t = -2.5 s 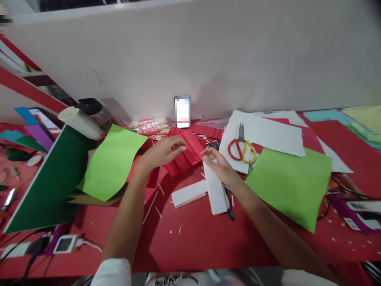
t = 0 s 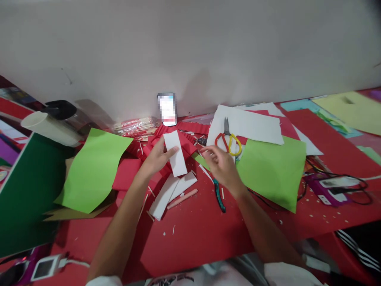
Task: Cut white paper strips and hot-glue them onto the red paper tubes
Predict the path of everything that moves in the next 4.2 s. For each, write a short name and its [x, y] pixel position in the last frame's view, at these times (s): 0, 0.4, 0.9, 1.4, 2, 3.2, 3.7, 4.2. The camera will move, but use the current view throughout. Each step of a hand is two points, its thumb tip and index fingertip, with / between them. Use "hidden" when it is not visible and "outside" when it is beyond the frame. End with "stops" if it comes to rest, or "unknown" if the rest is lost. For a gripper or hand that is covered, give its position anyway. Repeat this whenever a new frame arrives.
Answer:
white paper strip: [175, 153] [174, 153] [171, 151] [172, 150] [177, 154] [184, 157] stops
red and yellow scissors: [227, 139] [227, 138] [235, 131] [189, 169] [193, 169] hidden [198, 171] [196, 171]
left hand: [182, 147]/[177, 141] [178, 145]/[177, 142] [172, 140]/[172, 140] [168, 140]/[169, 140] [174, 144]/[174, 145] [182, 146]/[181, 148] [180, 145]/[178, 148] [180, 146]/[178, 148]
right hand: [204, 152]/[203, 152] [222, 141]/[230, 135] [229, 137]/[231, 129] [182, 170]/[180, 167] [185, 169]/[180, 167] unknown

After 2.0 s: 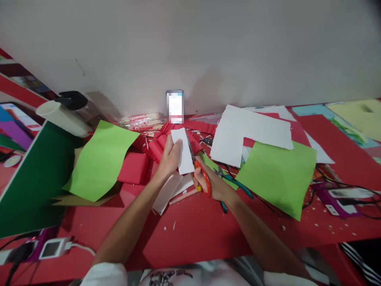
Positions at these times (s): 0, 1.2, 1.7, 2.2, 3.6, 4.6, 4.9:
white paper strip: [183, 151] [189, 154] [187, 155] [187, 155] [191, 157] [192, 160] [192, 160]
red and yellow scissors: [198, 168] hidden [206, 168] [204, 168] [211, 167] stops
left hand: [180, 141]/[180, 142] [188, 144]/[187, 146] [186, 143]/[184, 145] [186, 143]/[184, 146] [189, 146]/[189, 147] [190, 148]/[190, 149] [191, 148]/[190, 150]

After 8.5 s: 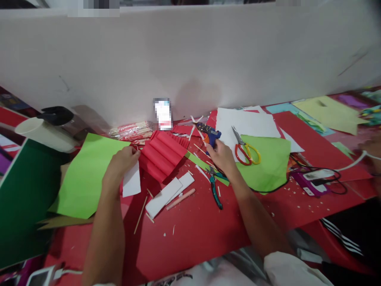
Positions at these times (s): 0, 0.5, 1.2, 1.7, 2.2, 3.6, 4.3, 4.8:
white paper strip: [132, 176] [138, 174] [155, 164] [157, 168] [158, 169] [112, 185] outside [88, 280]
blue hot glue gun: [209, 133] [212, 136] [207, 146] [206, 147] [204, 148] [232, 128] [215, 140] [214, 142]
thin white paper trimmings: [195, 125] [193, 134] [186, 147] [186, 149] [181, 155] [142, 147] [109, 224] [117, 218]
left hand: [139, 152]/[137, 158] [146, 147]/[144, 147] [186, 136]/[186, 143] [188, 139]/[184, 149] [191, 143]/[189, 147] [133, 145]/[131, 148] [99, 226]/[97, 227] [96, 228]/[101, 216]
right hand: [206, 144]/[209, 146] [213, 144]/[212, 143] [214, 153]/[211, 152] [213, 154]/[210, 152] [211, 156]/[207, 150] [234, 144]/[232, 142] [213, 151]/[218, 154] [211, 152]/[216, 156]

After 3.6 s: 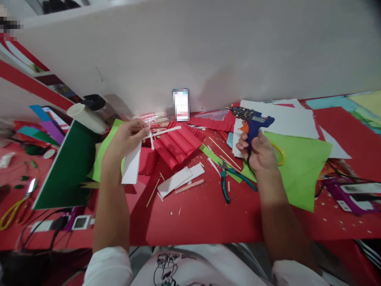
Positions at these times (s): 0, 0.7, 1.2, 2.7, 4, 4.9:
white paper strip: [132, 163] [104, 235] [112, 231] [194, 196] [187, 145] [184, 147]
blue hot glue gun: [251, 122] [231, 133] [229, 135] [225, 146] [234, 140] [235, 140]
thin white paper trimmings: [158, 134] [128, 193] [134, 191] [129, 187] stops
left hand: [151, 131]/[148, 133] [120, 193]/[119, 194] [119, 196]/[122, 188] [191, 180]/[190, 177] [194, 133]/[188, 133] [191, 135]/[186, 137]
right hand: [251, 138]/[250, 136] [226, 144]/[232, 148] [224, 145]/[230, 150] [219, 148]/[220, 156] [238, 134]/[223, 150] [238, 137]/[226, 152]

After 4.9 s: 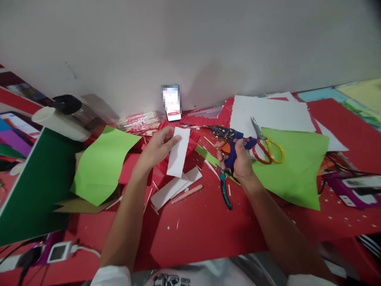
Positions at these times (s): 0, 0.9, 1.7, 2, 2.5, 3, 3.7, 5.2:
white paper strip: [178, 152] [179, 153] [179, 154] [179, 153] [179, 153] [180, 154] [184, 158] [199, 184]
blue hot glue gun: [234, 141] [230, 141] [229, 142] [231, 142] [231, 142] [232, 141] [228, 143] [204, 158]
left hand: [184, 137]/[179, 140] [185, 140]/[181, 140] [185, 139]/[180, 140] [184, 140]/[179, 141] [183, 139]/[179, 140] [185, 140]/[179, 141] [189, 145]/[184, 140] [198, 159]/[199, 156]
right hand: [238, 138]/[225, 153] [233, 139]/[223, 155] [235, 138]/[223, 154] [236, 138]/[224, 154] [234, 139]/[222, 152] [239, 137]/[226, 154] [232, 141]/[218, 153] [212, 111]/[208, 110]

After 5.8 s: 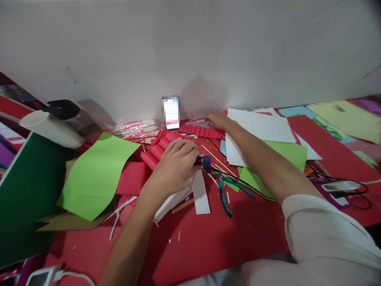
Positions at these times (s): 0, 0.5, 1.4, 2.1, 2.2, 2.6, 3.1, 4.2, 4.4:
blue hot glue gun: [204, 162] [203, 162] [191, 154] [195, 156] [197, 157] [197, 156] [198, 158] [185, 149] [187, 152]
long clear glue stick: [199, 123] [196, 119] [259, 134] [252, 127] [253, 129] [253, 127] [245, 120] [257, 117] [248, 112]
left hand: [198, 165]/[199, 161] [197, 165]/[198, 160] [190, 157]/[188, 153] [192, 160]/[190, 158] [193, 161]/[191, 159] [193, 160]/[191, 158] [192, 161]/[191, 159] [183, 153]/[181, 151] [185, 156]/[181, 155]
right hand: [208, 123]/[206, 122] [202, 114]/[197, 112] [217, 144]/[203, 146] [213, 149]/[205, 155] [212, 151]/[205, 156] [219, 147]/[205, 155] [218, 147]/[207, 155] [199, 139]/[197, 137] [198, 138]/[199, 139]

